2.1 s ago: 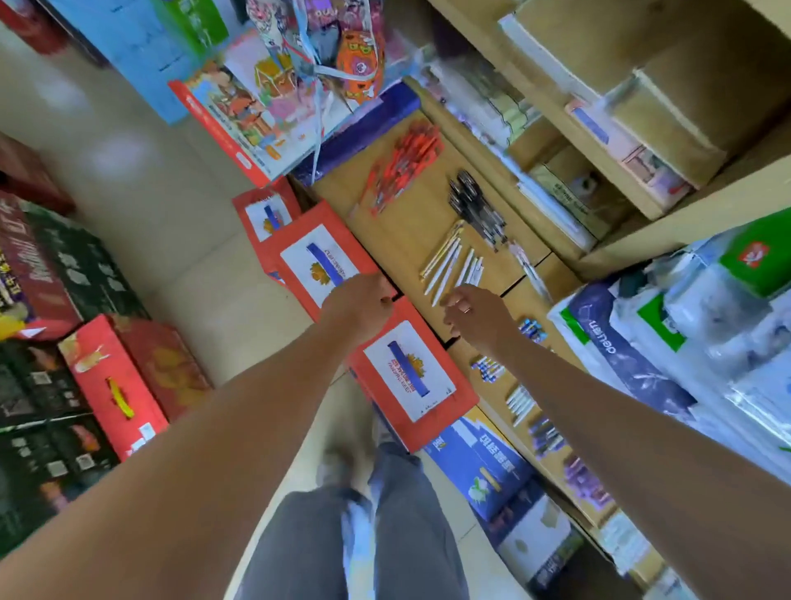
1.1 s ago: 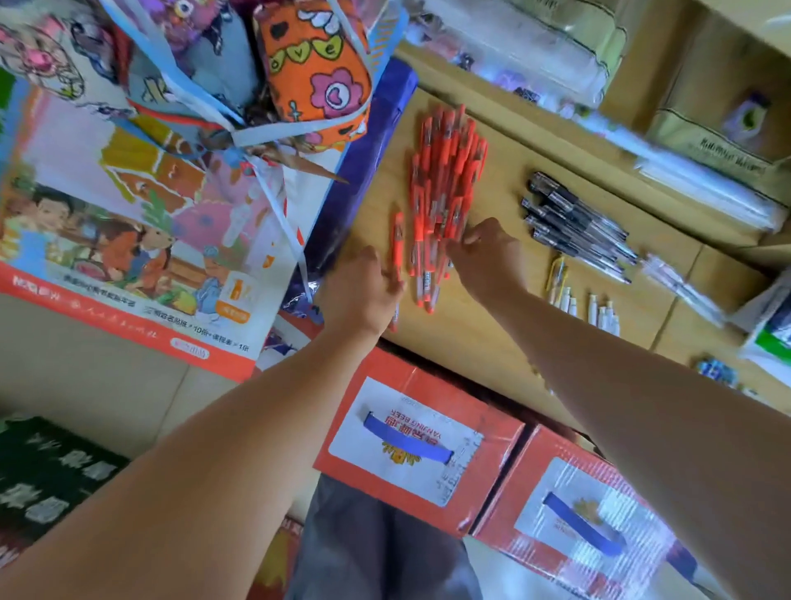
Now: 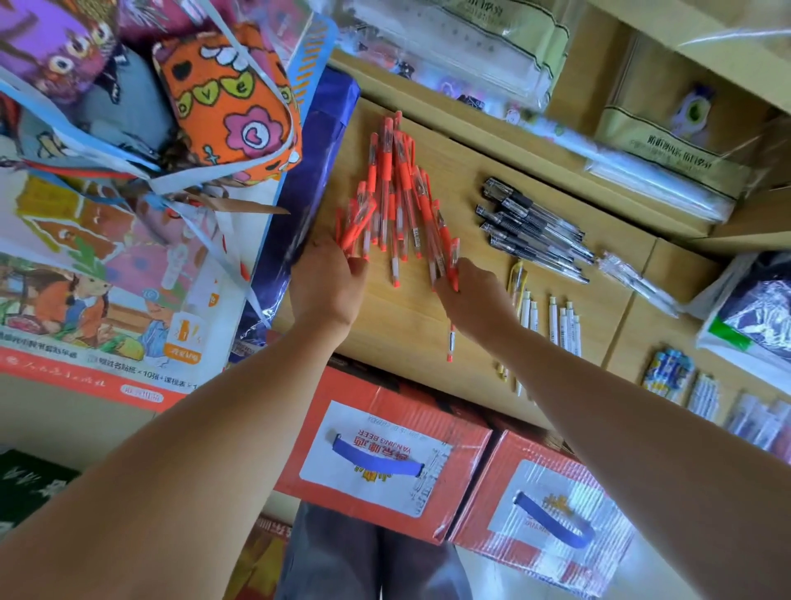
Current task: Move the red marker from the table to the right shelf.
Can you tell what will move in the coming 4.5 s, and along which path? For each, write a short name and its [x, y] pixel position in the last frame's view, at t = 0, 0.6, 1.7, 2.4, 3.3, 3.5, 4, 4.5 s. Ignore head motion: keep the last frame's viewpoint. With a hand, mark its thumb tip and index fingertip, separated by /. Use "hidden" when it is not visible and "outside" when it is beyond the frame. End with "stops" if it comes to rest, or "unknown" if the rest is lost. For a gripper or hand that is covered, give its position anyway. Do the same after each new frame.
bunch of red markers: [356, 233] [344, 230] [536, 328] outside outside outside outside outside
bunch of red markers: [449, 266] [451, 227] [586, 393] outside outside outside outside outside
left hand: [354, 250]/[338, 249] [348, 236]/[339, 246] [567, 351]/[551, 362] outside outside outside outside outside
right hand: [438, 273]/[447, 283] [450, 224]/[451, 242] [576, 398]/[587, 432] outside outside outside outside outside

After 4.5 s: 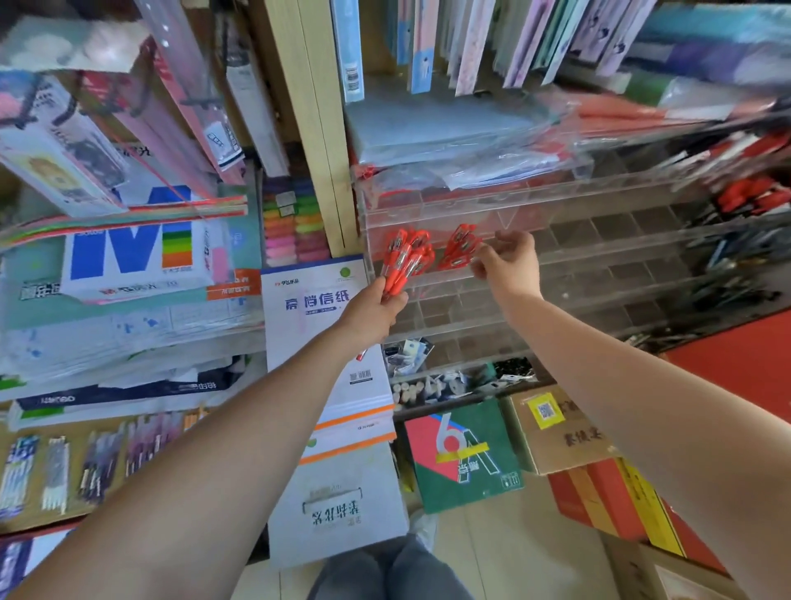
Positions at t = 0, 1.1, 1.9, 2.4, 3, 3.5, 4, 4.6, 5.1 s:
bunch of red markers: [394, 275] [483, 245] [452, 249] [452, 249] hidden hidden hidden hidden hidden
left hand: [406, 291]/[404, 292] [424, 304]/[395, 253] [411, 294]/[397, 258] [183, 412]/[196, 406] outside outside outside outside outside
right hand: [478, 245]/[494, 237] [469, 239]/[476, 240] [458, 240]/[470, 237] [251, 378]/[237, 373] outside outside outside outside outside

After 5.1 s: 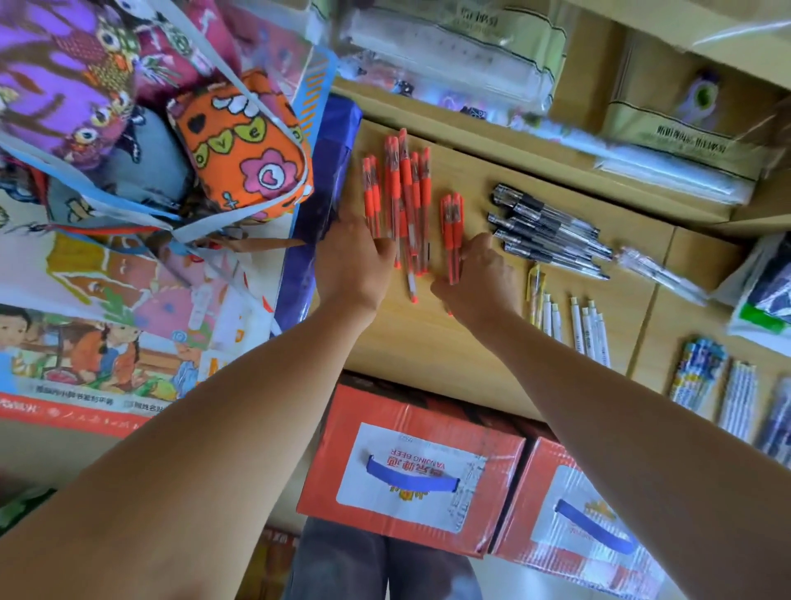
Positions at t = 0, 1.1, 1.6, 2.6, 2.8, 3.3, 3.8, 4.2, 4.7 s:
bunch of red markers: [372, 208] [368, 239] [355, 254] [389, 234] [381, 238] [368, 256] [438, 287] outside hidden
bunch of red markers: [452, 238] [463, 243] [421, 209] [443, 203] [421, 196] [426, 220] [544, 314] outside outside
left hand: [380, 229]/[356, 210] [376, 256]/[365, 268] [364, 275]/[356, 286] [395, 250]/[377, 258] [386, 263]/[374, 273] [378, 278]/[382, 293] [449, 313]/[451, 340] outside outside
right hand: [444, 284]/[467, 257] [459, 270]/[468, 269] [427, 224]/[435, 239] [441, 231]/[444, 248] [424, 215]/[432, 227] [427, 247]/[429, 249] [531, 340]/[519, 351] outside outside

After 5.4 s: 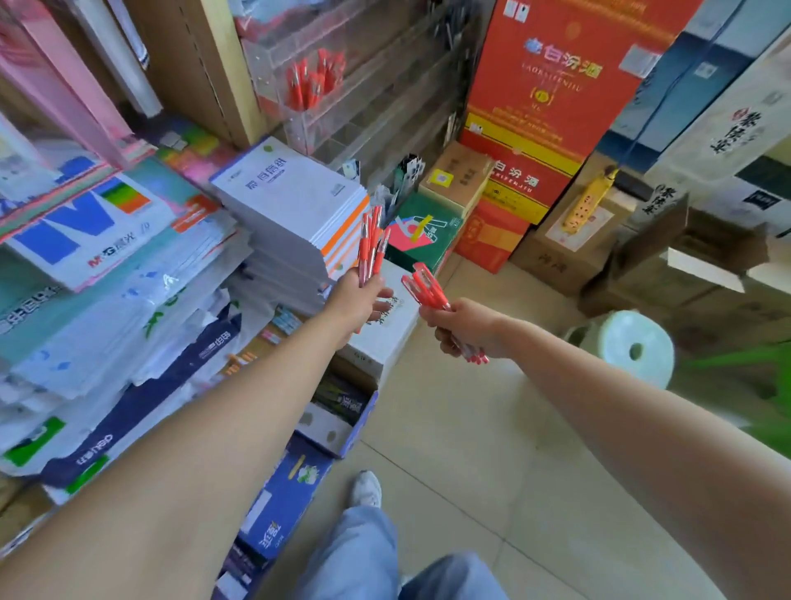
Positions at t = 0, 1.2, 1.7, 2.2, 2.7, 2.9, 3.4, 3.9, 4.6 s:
bunch of red markers: [370, 257] [347, 110] [334, 97] [354, 75] [327, 67] [325, 68] [327, 69] [331, 66] [340, 58]
bunch of red markers: [439, 307] [411, 98] [380, 83] [376, 58] [363, 21] [362, 16] [363, 32] [361, 38] [351, 52]
left hand: [382, 274]/[381, 271] [359, 117]/[357, 129] [352, 102]/[351, 114] [374, 78]/[374, 86] [343, 76]/[337, 79] [342, 77]/[334, 81] [344, 79]/[335, 80] [347, 74]/[336, 75] [354, 70]/[354, 74]
right hand: [416, 311]/[433, 331] [396, 104]/[403, 111] [366, 89]/[372, 96] [365, 73]/[368, 73] [352, 37]/[355, 32] [349, 27]/[354, 27] [351, 42]/[356, 42] [349, 50]/[356, 47] [358, 33]/[363, 40]

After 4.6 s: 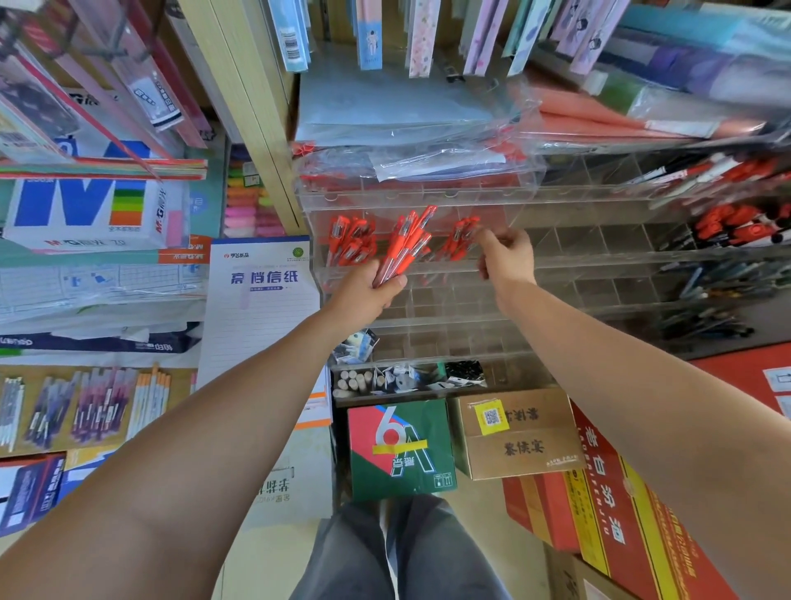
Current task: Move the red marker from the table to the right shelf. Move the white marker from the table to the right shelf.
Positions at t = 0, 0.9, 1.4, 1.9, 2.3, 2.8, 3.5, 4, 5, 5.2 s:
bunch of red markers: [402, 250] [511, 229] [466, 233] [453, 241] stops
left hand: [404, 277]/[399, 282] [424, 284]/[420, 254] [414, 275]/[418, 251] [409, 282]/[411, 252] [402, 310]/[405, 262] [393, 321]/[393, 289] outside outside outside outside
right hand: [475, 230]/[487, 236] [510, 208]/[522, 225] [444, 228]/[463, 237] [460, 239]/[472, 236] [454, 272]/[467, 232] [442, 305]/[432, 268] [27, 486]/[12, 492] outside outside outside

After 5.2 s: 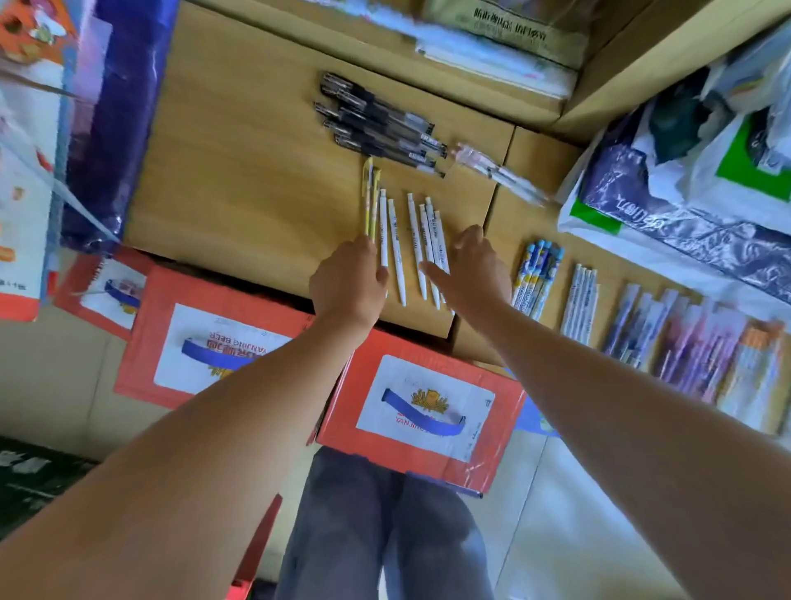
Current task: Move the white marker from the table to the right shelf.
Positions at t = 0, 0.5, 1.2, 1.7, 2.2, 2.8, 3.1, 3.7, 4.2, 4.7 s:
bunch of white markers: [391, 244] [396, 231] [407, 230] [403, 225] [497, 247] outside outside outside outside outside
bunch of white markers: [429, 245] [429, 245] [437, 247] [466, 253] [548, 320] outside outside outside outside outside
left hand: [380, 258]/[370, 249] [411, 250]/[381, 238] [411, 260]/[393, 265] [404, 239]/[390, 244] [506, 270]/[503, 283] outside outside outside outside outside
right hand: [424, 259]/[461, 238] [426, 265]/[453, 250] [433, 278]/[451, 262] [458, 267]/[468, 276] [536, 330]/[531, 344] outside outside outside outside outside

